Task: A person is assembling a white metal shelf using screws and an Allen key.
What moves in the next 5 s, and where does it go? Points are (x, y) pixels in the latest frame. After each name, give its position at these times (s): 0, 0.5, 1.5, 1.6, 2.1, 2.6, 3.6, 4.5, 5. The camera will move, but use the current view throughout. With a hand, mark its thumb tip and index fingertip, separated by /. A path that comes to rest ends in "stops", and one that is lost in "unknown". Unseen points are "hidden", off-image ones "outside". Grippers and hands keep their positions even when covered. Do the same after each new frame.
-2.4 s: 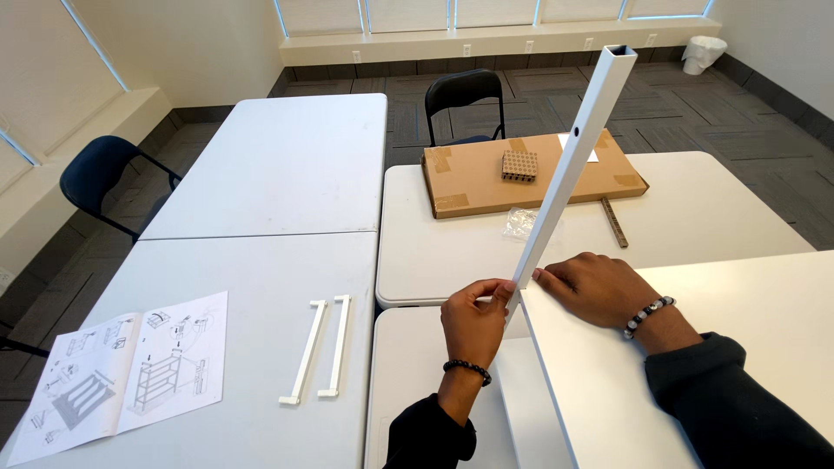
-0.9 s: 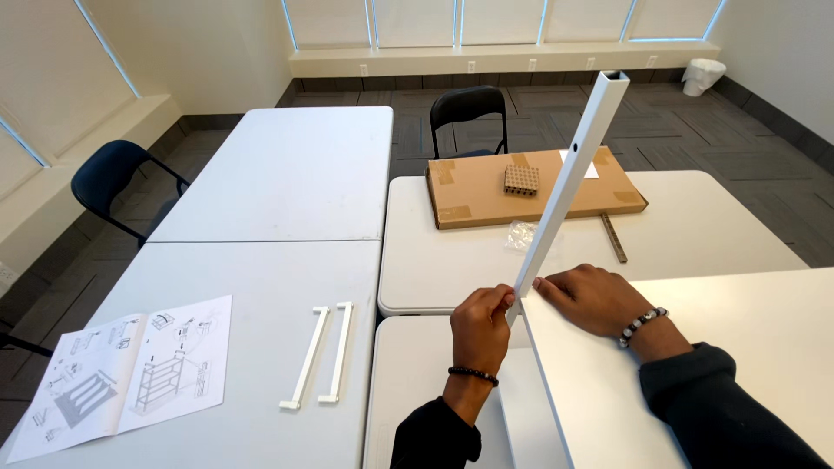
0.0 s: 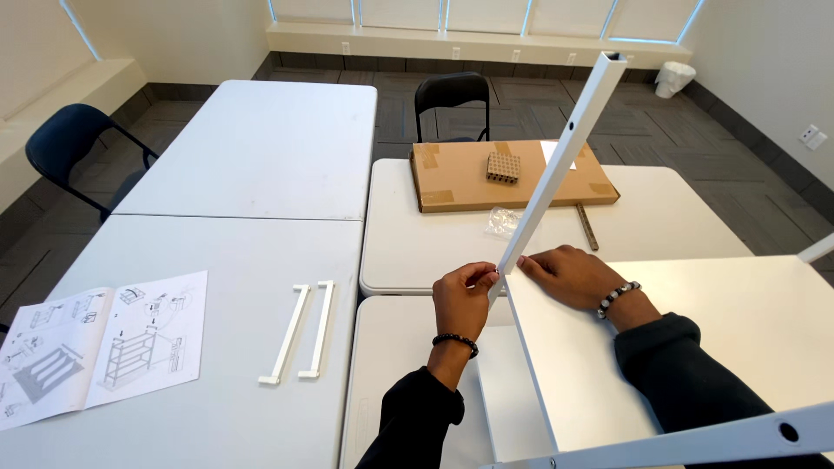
metal Allen key: hidden hidden hidden hidden hidden (429, 432) outside outside outside
left hand: (495, 272)/(494, 266) (496, 271)/(498, 278) (492, 273)/(502, 271) (500, 275)/(497, 273) (492, 283)/(497, 277) (426, 414)/(428, 421) outside outside outside
right hand: (517, 252)/(539, 285) (524, 267)/(522, 264) (534, 281)/(524, 267) (533, 283)/(523, 268) (531, 284)/(522, 269) (549, 359)/(529, 349) outside outside outside

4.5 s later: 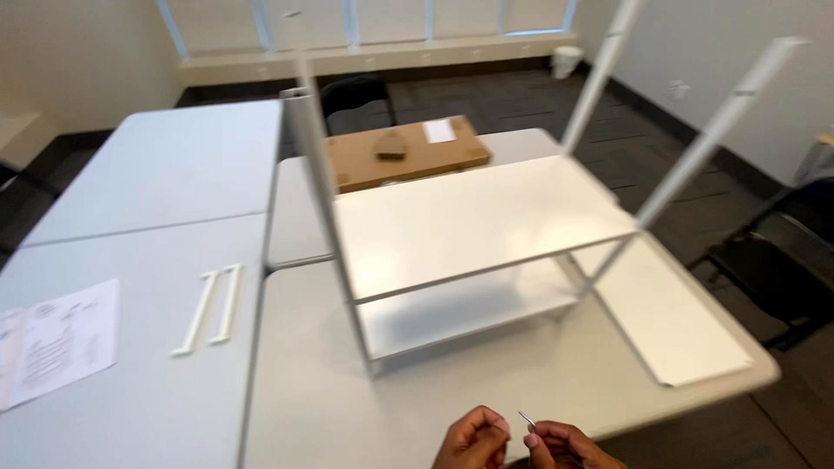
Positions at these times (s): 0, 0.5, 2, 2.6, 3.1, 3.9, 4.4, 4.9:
metal Allen key: (528, 421) (705, 346) (645, 258) (636, 260) (614, 259) (654, 254) (647, 245) (629, 247)
silver screw: hidden hidden (632, 249) (625, 250) (607, 258) (640, 248) hidden hidden
left hand: (507, 420)/(504, 436) (657, 324)/(654, 339) (699, 138)/(673, 182) (691, 142)/(665, 185) (689, 145)/(668, 187) (701, 143)/(680, 185) (706, 144)/(685, 187) (699, 150)/(676, 192)
right hand: (527, 431)/(529, 422) (706, 344)/(697, 329) (641, 246)/(638, 258) (635, 249)/(629, 259) (613, 259)/(617, 265) (678, 229)/(638, 252) (655, 249)/(638, 248) (638, 223)/(638, 237)

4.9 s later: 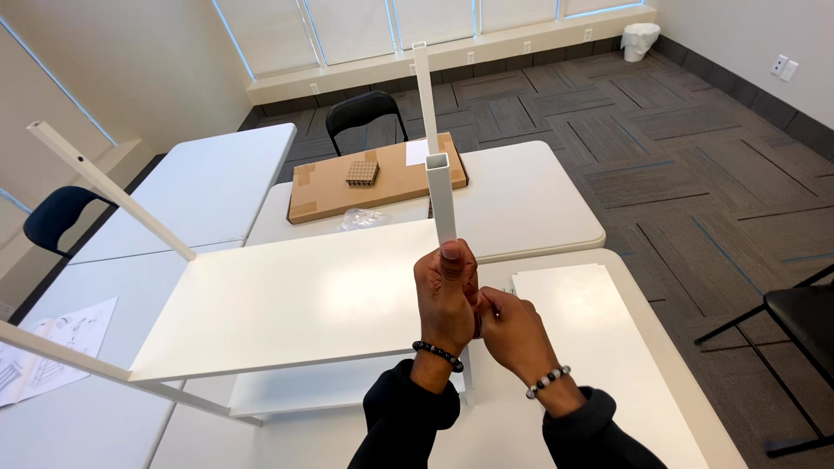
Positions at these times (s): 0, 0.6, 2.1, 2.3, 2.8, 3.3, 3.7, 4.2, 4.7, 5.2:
metal Allen key: (481, 328) (481, 322) (508, 290) (510, 275) (479, 220) (456, 215) (457, 215) (459, 223) (459, 206) (461, 228)
left hand: (450, 245)/(462, 285) (452, 237)/(476, 282) (458, 244)/(477, 286) (435, 207)/(472, 263) (437, 145)/(451, 152) (437, 151)/(449, 168) (434, 149)/(447, 167) (435, 153)/(448, 168) (436, 150)/(451, 162) (437, 151)/(451, 162)
right hand: (485, 301)/(480, 320) (484, 297)/(472, 311) (509, 291)/(500, 293) (505, 262)/(497, 264) (479, 216)/(473, 216) (455, 215)/(450, 211) (458, 217)/(452, 214) (455, 214)/(454, 208) (498, 189)/(451, 212) (478, 216)/(455, 244)

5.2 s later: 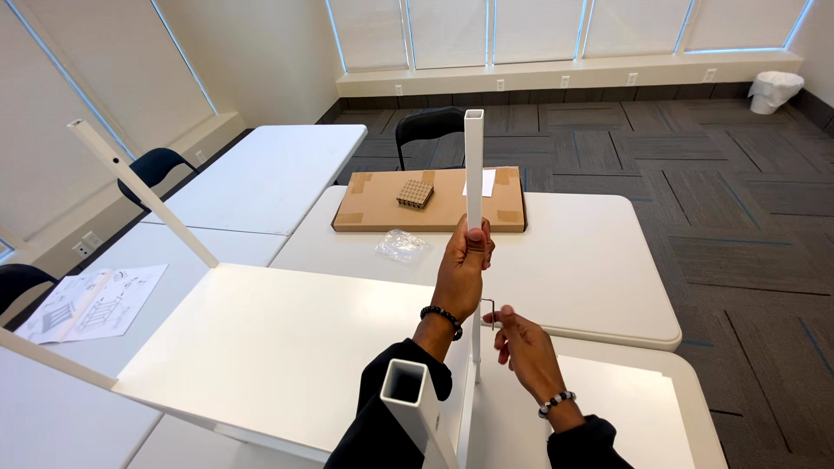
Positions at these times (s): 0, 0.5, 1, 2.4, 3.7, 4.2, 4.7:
metal Allen key: (493, 310) (493, 321) (497, 311) (489, 314) (465, 336) (150, 376) outside
left hand: (476, 228)/(495, 238) (475, 232)/(488, 249) (476, 234)/(491, 247) (477, 231)/(491, 243) (458, 348)/(463, 323) (146, 396)/(172, 362) outside
right hand: (514, 304)/(482, 323) (490, 297)/(479, 320) (492, 306)/(489, 304) (500, 317)/(489, 317) (460, 335)/(463, 324) outside outside

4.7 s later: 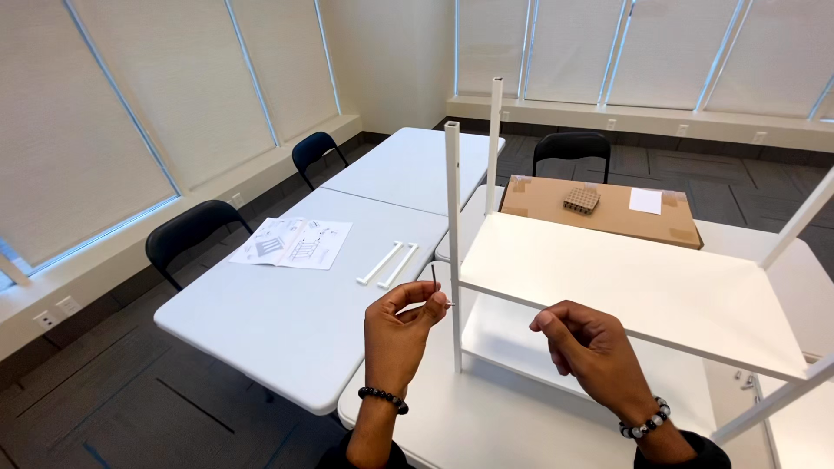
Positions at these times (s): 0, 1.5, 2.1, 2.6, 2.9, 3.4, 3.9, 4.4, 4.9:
metal Allen key: (435, 284) (451, 271) (449, 282) (445, 277) (444, 273) (455, 285) (452, 286) (449, 282) (443, 277)
left hand: (443, 293)/(439, 288) (447, 276)/(450, 275) (448, 270)/(456, 294) (445, 255)/(458, 277) (447, 267)/(438, 272) (455, 287)/(443, 280) (452, 285)/(454, 284) (448, 283)/(452, 283) (451, 289)/(455, 289)
right hand: (546, 315)/(536, 335) (467, 263)/(462, 256) stops

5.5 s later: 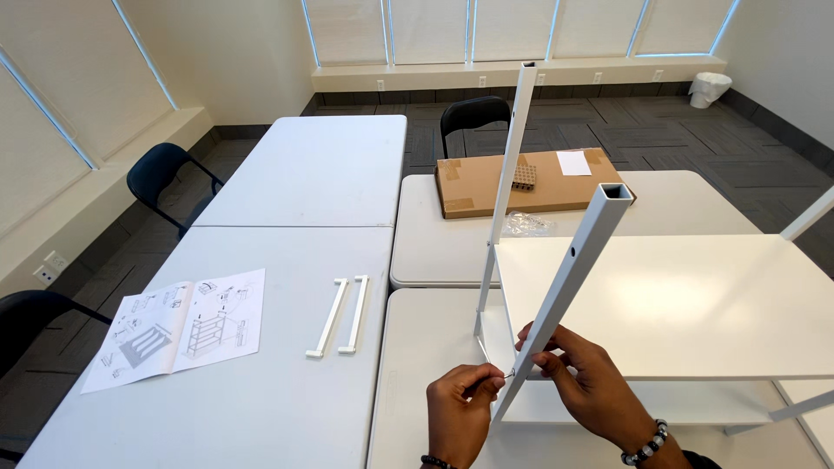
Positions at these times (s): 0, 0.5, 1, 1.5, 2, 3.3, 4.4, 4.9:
metal Allen key: (491, 362) (497, 354) (502, 363) (503, 380) (506, 400) (500, 366) (495, 345) (495, 343)
left hand: (500, 377)/(503, 374) (504, 368)/(502, 368) (507, 370)/(502, 365) (510, 373)/(507, 371) (493, 391)/(509, 372) (486, 349)/(505, 353) (504, 347)/(507, 353) (510, 344)/(509, 349)

